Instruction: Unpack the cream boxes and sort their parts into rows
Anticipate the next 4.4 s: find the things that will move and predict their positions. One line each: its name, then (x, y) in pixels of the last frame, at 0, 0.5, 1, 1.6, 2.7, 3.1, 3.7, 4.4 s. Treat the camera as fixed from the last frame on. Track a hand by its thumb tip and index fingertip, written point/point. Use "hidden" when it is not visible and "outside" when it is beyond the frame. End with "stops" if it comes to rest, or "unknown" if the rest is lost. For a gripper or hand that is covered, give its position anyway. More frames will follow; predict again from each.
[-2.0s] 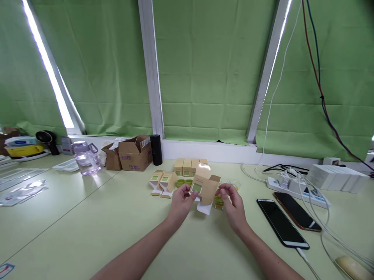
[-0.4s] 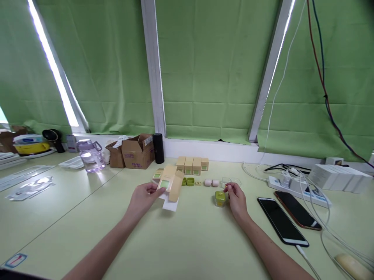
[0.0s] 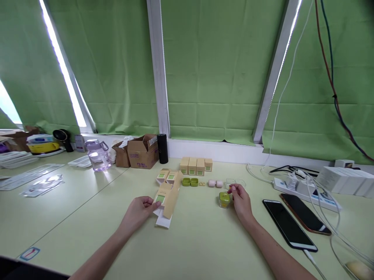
green square jar lid: (224, 198) (224, 198) (224, 198) (219, 195) (221, 186) (220, 187) (219, 186) (218, 189)
clear plastic outer jar: (224, 203) (224, 203) (224, 203) (218, 202) (222, 191) stops
left hand: (163, 201)/(154, 210) (162, 201)/(156, 210) (199, 202)/(202, 193) (215, 204)/(214, 191) (208, 188)/(212, 186) stops
right hand: (232, 186)/(230, 188) (232, 186)/(229, 187) (231, 187)/(228, 188) (225, 190)/(225, 189) (226, 189)/(220, 190) (226, 189)/(221, 190) (220, 194)/(229, 179) (221, 199)/(225, 182)

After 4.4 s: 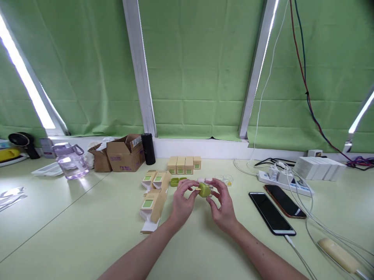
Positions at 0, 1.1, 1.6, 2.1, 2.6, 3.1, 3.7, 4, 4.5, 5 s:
green square jar lid: (205, 190) (201, 194) (200, 191) (188, 184) (190, 185) (190, 185) (191, 185) (190, 185) (191, 186) (193, 188)
clear plastic outer jar: (209, 191) (206, 195) (205, 194) (207, 189) (228, 173) (230, 185) (229, 185) (227, 185) hidden hidden
left hand: (197, 189)/(199, 187) (195, 192)/(198, 194) (194, 189)/(196, 190) (187, 179)/(184, 184) (189, 183)/(186, 186) (189, 182)/(187, 186) (189, 183)/(187, 186) (189, 183)/(187, 187) (190, 183)/(188, 187) (194, 189)/(191, 189)
right hand: (208, 198)/(212, 181) (204, 202)/(205, 185) (206, 201)/(207, 183) (212, 195)/(210, 182) (231, 178)/(228, 179) (242, 191)/(236, 190) (240, 192)/(234, 190) (233, 190)/(227, 182) (229, 194)/(222, 185) (213, 194)/(204, 184)

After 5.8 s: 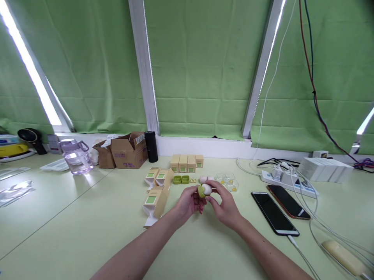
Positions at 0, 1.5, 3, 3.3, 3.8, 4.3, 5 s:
green square jar lid: (201, 191) (208, 186) (204, 190) stops
left hand: (200, 186)/(204, 194) (203, 186)/(200, 185) (206, 192)/(208, 186) (205, 193)/(207, 186) (203, 194)/(208, 188) (201, 193)/(209, 189) (209, 194)/(208, 185)

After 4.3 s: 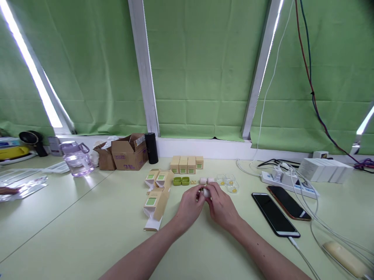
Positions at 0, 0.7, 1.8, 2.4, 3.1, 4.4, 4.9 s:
green square jar lid: (204, 191) (205, 190) (197, 184) stops
small white inner cream pot: (206, 192) (210, 190) (222, 182) (221, 182) (221, 183) (212, 186) (211, 186)
left hand: (201, 194)/(209, 190) (209, 195)/(208, 186) (198, 185)/(195, 178) stops
right hand: (209, 196)/(203, 189) (210, 191)/(208, 187) (227, 180)/(220, 181) (225, 180)/(220, 177) (217, 186)/(222, 176) (217, 189)/(212, 185) (218, 189)/(211, 185)

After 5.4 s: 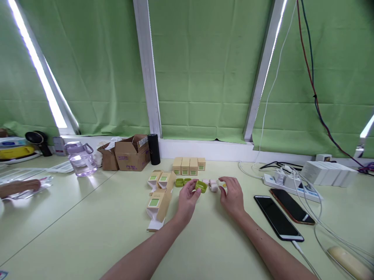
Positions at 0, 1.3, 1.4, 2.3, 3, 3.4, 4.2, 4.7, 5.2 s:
green square jar lid: (201, 187) (213, 192) (213, 193) (213, 195) (214, 194) (213, 194) (212, 196) (213, 196) (214, 191)
small gold ring clip: hidden (216, 196) (216, 196) (209, 193) (209, 195) (205, 193) (207, 197) (207, 198) (210, 195)
left hand: (203, 188)/(199, 181) (211, 193)/(206, 194) (210, 193)/(205, 194) (205, 195)/(206, 191) (207, 196)/(209, 194) (206, 195)/(207, 193) (206, 196)/(208, 198) (209, 197)/(207, 200) (207, 198)/(207, 187)
right hand: (223, 186)/(219, 181) (214, 199)/(215, 187) (214, 199)/(215, 188) (211, 201)/(213, 189) (212, 201)/(211, 187) (213, 201)/(212, 187) (213, 201)/(210, 189) (213, 202)/(209, 190) (215, 196)/(213, 182)

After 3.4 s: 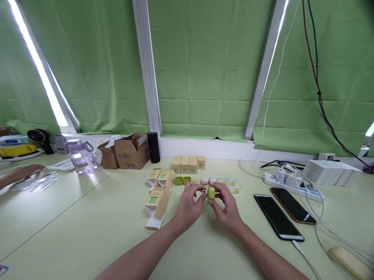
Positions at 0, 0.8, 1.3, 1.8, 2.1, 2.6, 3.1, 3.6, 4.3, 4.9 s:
small gold ring clip: (204, 191) (206, 196) (206, 197) (209, 193) (211, 192) (209, 192) stops
left hand: (204, 194)/(206, 192) (205, 195)/(206, 197) (208, 196)/(205, 198) (205, 196)/(206, 186) (205, 197)/(205, 183) (208, 197)/(209, 184) (206, 197)/(208, 186) (206, 199)/(212, 190) (206, 198)/(211, 189) (205, 197)/(210, 187)
right hand: (212, 199)/(210, 186) (212, 200)/(208, 188) (211, 201)/(208, 189) (213, 194)/(211, 181) (214, 196)/(215, 181) (216, 198)/(212, 184) (218, 195)/(211, 190) (218, 195)/(211, 194) (217, 195)/(212, 198) (216, 196)/(212, 198)

